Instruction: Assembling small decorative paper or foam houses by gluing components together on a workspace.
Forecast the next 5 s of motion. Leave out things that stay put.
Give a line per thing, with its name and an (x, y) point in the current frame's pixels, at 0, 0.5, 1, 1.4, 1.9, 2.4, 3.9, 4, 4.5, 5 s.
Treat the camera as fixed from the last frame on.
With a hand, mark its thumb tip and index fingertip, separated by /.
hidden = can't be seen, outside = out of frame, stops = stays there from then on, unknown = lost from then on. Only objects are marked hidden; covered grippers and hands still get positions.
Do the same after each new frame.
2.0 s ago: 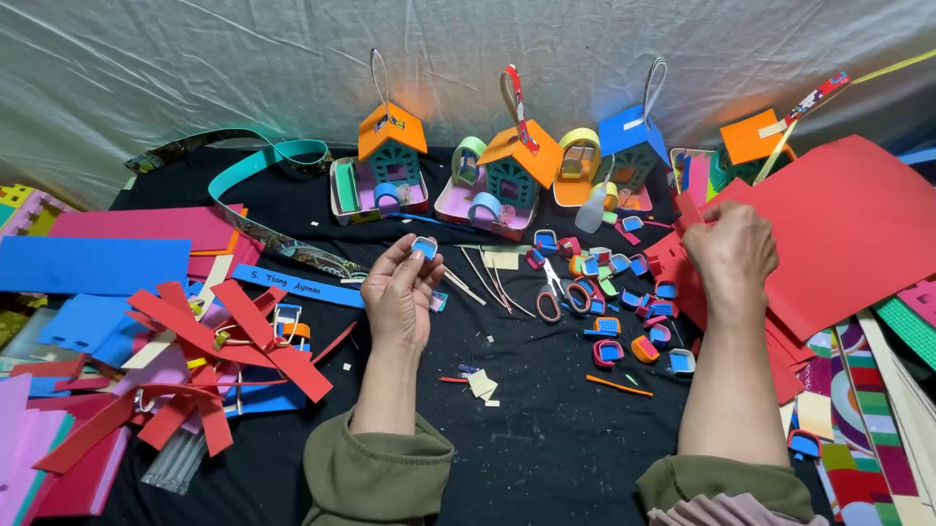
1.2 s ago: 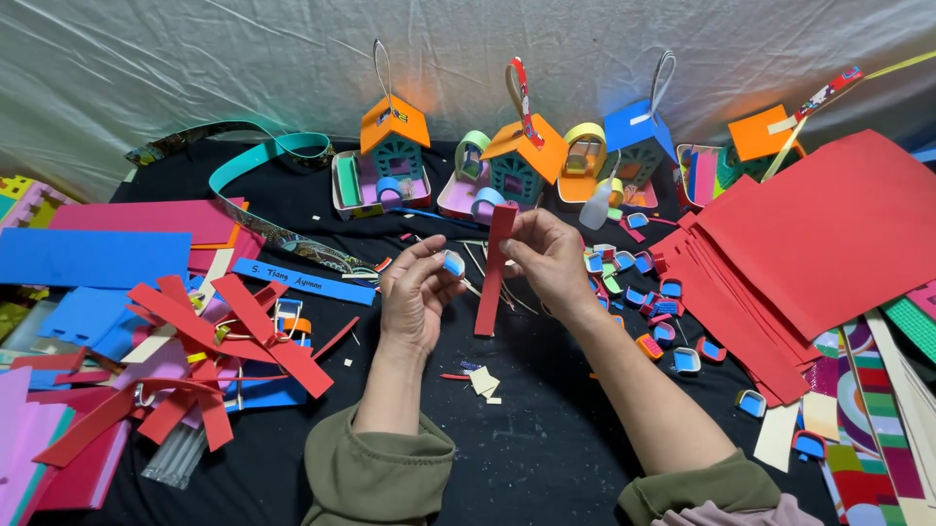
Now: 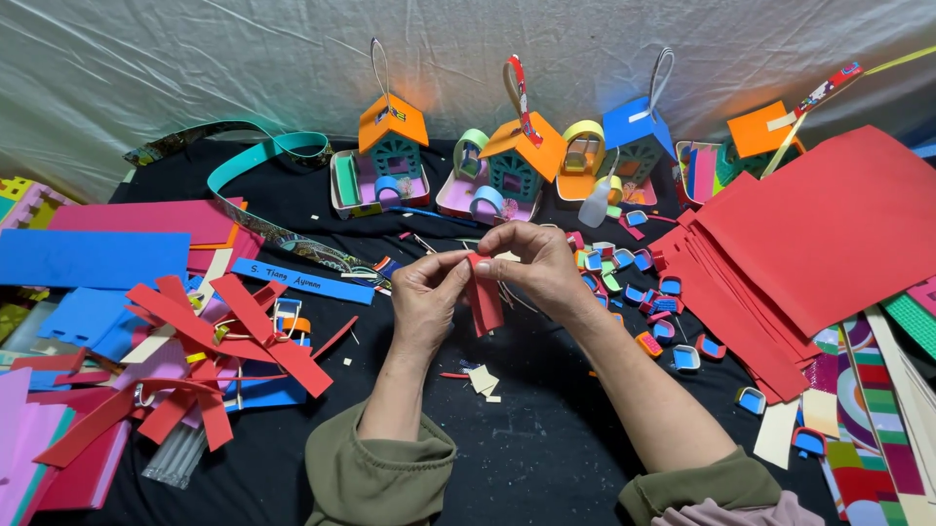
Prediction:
red foam strip: (483, 292) (486, 295) (470, 274) (462, 269) (464, 263) (460, 259) (347, 236) (347, 236) (290, 243) (299, 241)
left hand: (476, 261)/(474, 249) (476, 259)/(473, 248) (448, 247)/(444, 233) (444, 249)/(445, 238) (446, 248)/(433, 231) (443, 254)/(433, 231) (320, 245)/(300, 228) (321, 246)/(301, 229) (267, 256)/(242, 243) (275, 255)/(249, 240)
right hand: (475, 270)/(481, 245) (466, 275)/(474, 246) (464, 281)/(471, 255) (463, 277)/(466, 258) (471, 288)/(478, 273) (475, 262)/(459, 268) (515, 341)/(503, 342) (518, 321)/(504, 322) (502, 342)/(499, 343) (502, 348)/(500, 351)

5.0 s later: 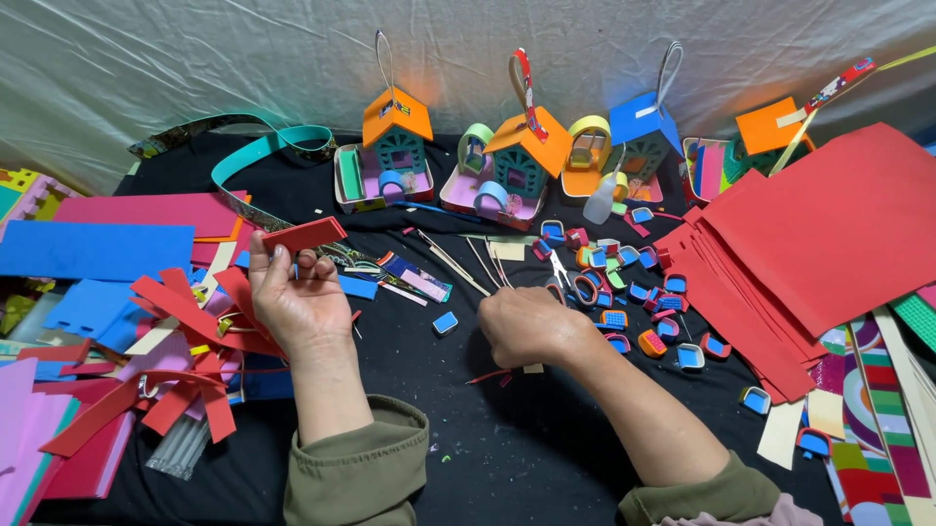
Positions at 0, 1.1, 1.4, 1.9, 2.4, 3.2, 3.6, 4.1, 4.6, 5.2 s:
red foam strip: (304, 235) (358, 232) (375, 232) (386, 234) (380, 231) (373, 231) (369, 232) (367, 230) (344, 231) (303, 238)
bunch of thin paper offcuts: (468, 264) (468, 264) (468, 264) (468, 264) (468, 264) (468, 264) (468, 264) (435, 250) (425, 254) (419, 241)
left hand: (280, 248)/(254, 233) (330, 240)/(314, 221) (349, 237)/(334, 219) (361, 236)/(346, 218) (354, 235)/(338, 218) (345, 237)/(329, 218) (343, 239)/(326, 221) (339, 239)/(324, 222) (315, 241)/(296, 225) (276, 252)/(255, 236)
right hand: (507, 344)/(504, 347) (490, 392)/(480, 382) (522, 289)/(513, 287) (543, 284)/(537, 292) (521, 328)/(510, 330) (523, 257)/(517, 239) (510, 280)/(492, 243) (456, 266)/(441, 229) (453, 246)/(436, 222) (444, 249)/(432, 240)

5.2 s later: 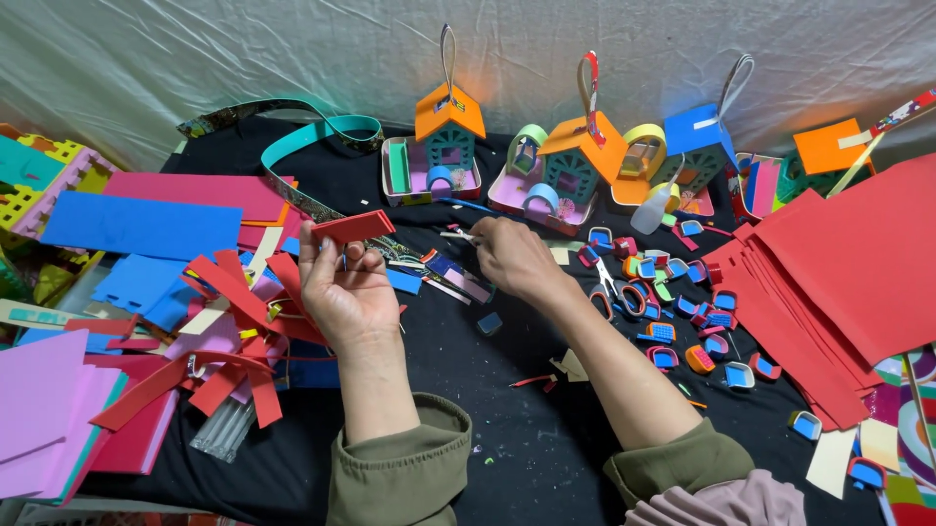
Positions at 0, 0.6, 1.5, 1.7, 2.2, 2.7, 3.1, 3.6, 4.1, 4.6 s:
red foam strip: (352, 228) (362, 226) (373, 226) (380, 226) (383, 227) (374, 227) (372, 229) (382, 228) (395, 227) (404, 229)
bunch of thin paper offcuts: (464, 238) (405, 259) (527, 210) (516, 233) (548, 291) (548, 291) (548, 291) (548, 291) (524, 274) (552, 275)
purple patterned paper scrap: (459, 276) (472, 252) (496, 209) (507, 234) (500, 252) stops
left hand: (326, 240)/(305, 223) (337, 238)/(319, 221) (348, 238)/(329, 219) (353, 236)/(335, 218) (357, 235)/(340, 218) (348, 237)/(331, 219) (346, 238)/(329, 220) (356, 236)/(340, 219) (367, 234)/(351, 217) (378, 234)/(361, 215)
right hand: (488, 248)/(474, 237) (430, 270)/(425, 264) (520, 229)/(523, 233) (520, 254)/(527, 259) (559, 260)/(538, 249) (504, 280)/(503, 261) (428, 284)/(414, 278) (510, 229)/(496, 219) (545, 303)/(538, 262) (559, 281)/(550, 252)

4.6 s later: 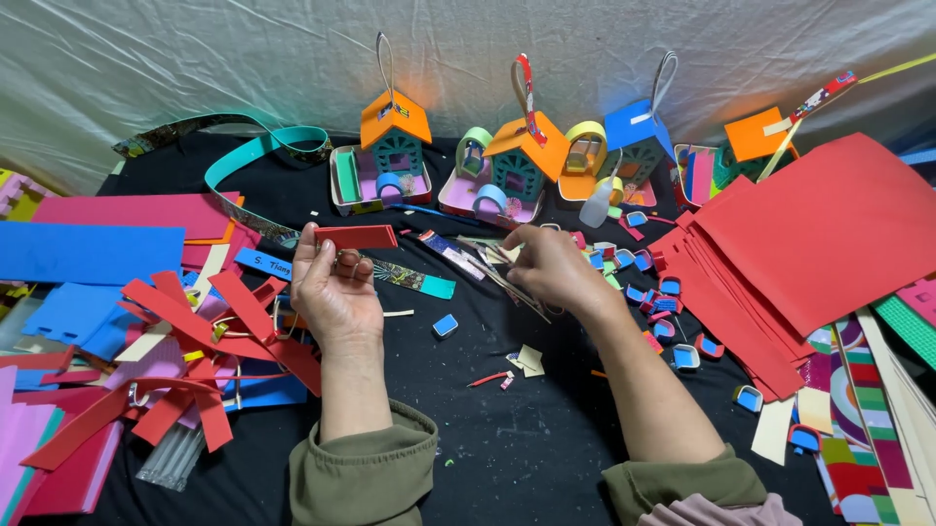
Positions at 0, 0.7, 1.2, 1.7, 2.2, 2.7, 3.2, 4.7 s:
red foam strip: (355, 237) (375, 237) (379, 240) (384, 239) (384, 237) (408, 241) (424, 240) (416, 233)
bunch of thin paper offcuts: (505, 273) (502, 266) (515, 242) (510, 261) stops
left hand: (327, 244)/(310, 225) (345, 243)/(329, 224) (349, 243)/(334, 225) (354, 241)/(338, 224) (353, 240)/(339, 222) (379, 239)/(367, 219) (394, 239)/(381, 220) (396, 235)/(372, 222)
right hand: (513, 278)/(504, 251) (507, 296)/(493, 260) (516, 271)/(508, 240) (554, 243)/(543, 215) (538, 317)/(516, 301) (526, 269)/(522, 262) (527, 270)/(525, 267) (513, 274)/(508, 285)

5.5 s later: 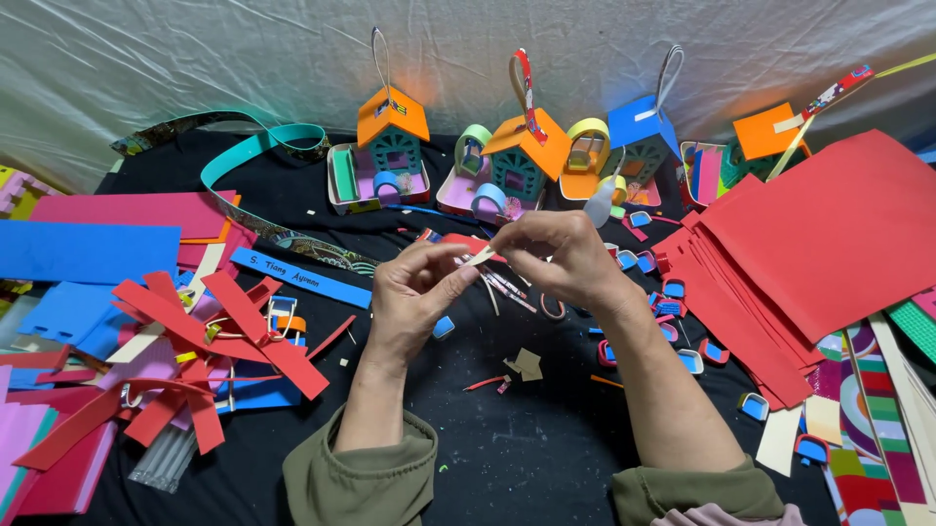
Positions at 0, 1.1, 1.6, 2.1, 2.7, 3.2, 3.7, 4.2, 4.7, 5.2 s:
small scissors: (551, 302) (551, 302) (551, 302) (551, 302) (551, 302) (562, 283) (569, 268) (464, 256) (444, 266) (448, 262)
orange patterned paper piece: (478, 257) (475, 258) (465, 255) (466, 255) (470, 249) (442, 241) (415, 241) (400, 238) (392, 238) (413, 240)
left hand: (482, 271)/(470, 246) (481, 270)/(471, 254) (460, 260)/(453, 248) (464, 262)/(452, 252) (476, 263)/(467, 248) (442, 247)/(440, 242) (413, 246)/(410, 241) (399, 243)/(394, 239) (391, 241)/(387, 241) (414, 247)/(410, 244)
right hand: (502, 250)/(490, 241) (480, 269)/(474, 243) (496, 264)/(483, 233) (471, 269)/(463, 252) (477, 246)/(472, 240) (557, 293)/(568, 285) (579, 298)/(600, 273) (478, 265)/(453, 222) (433, 305)/(435, 250) (435, 299)/(441, 248)

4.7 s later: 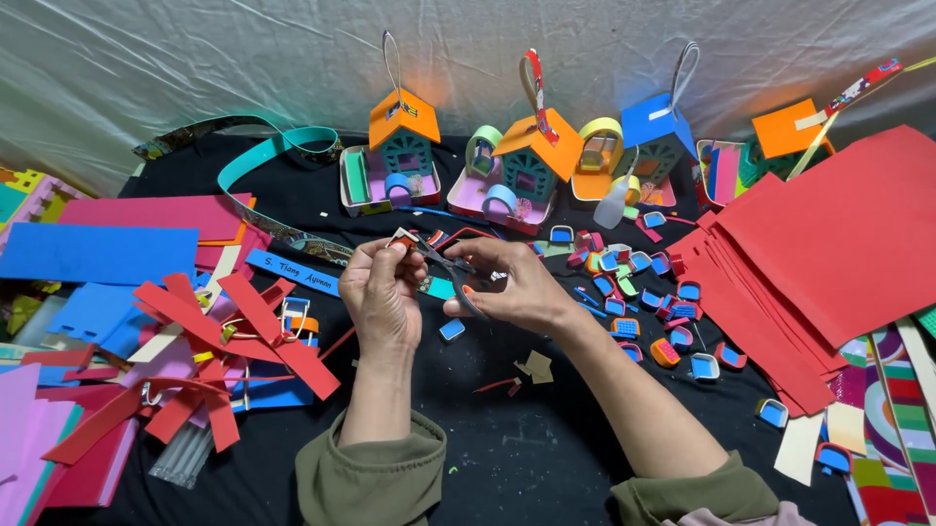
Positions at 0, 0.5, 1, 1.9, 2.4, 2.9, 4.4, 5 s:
orange patterned paper piece: (404, 240) (424, 242) (423, 240) (421, 239) (424, 241) (429, 260) (421, 249) (427, 251)
left hand: (402, 243)/(398, 242) (425, 249)/(421, 245) (424, 248)/(420, 245) (422, 245)/(418, 242) (424, 247)/(420, 244) (427, 262)/(422, 260) (418, 250)/(417, 248) (427, 255)/(424, 249)
right hand: (443, 307)/(445, 252) (446, 301)/(452, 250) (443, 299)/(447, 257) (444, 298)/(444, 264) (437, 296)/(435, 262) (435, 299)/(437, 291) (447, 300)/(449, 282) (443, 301)/(444, 280)

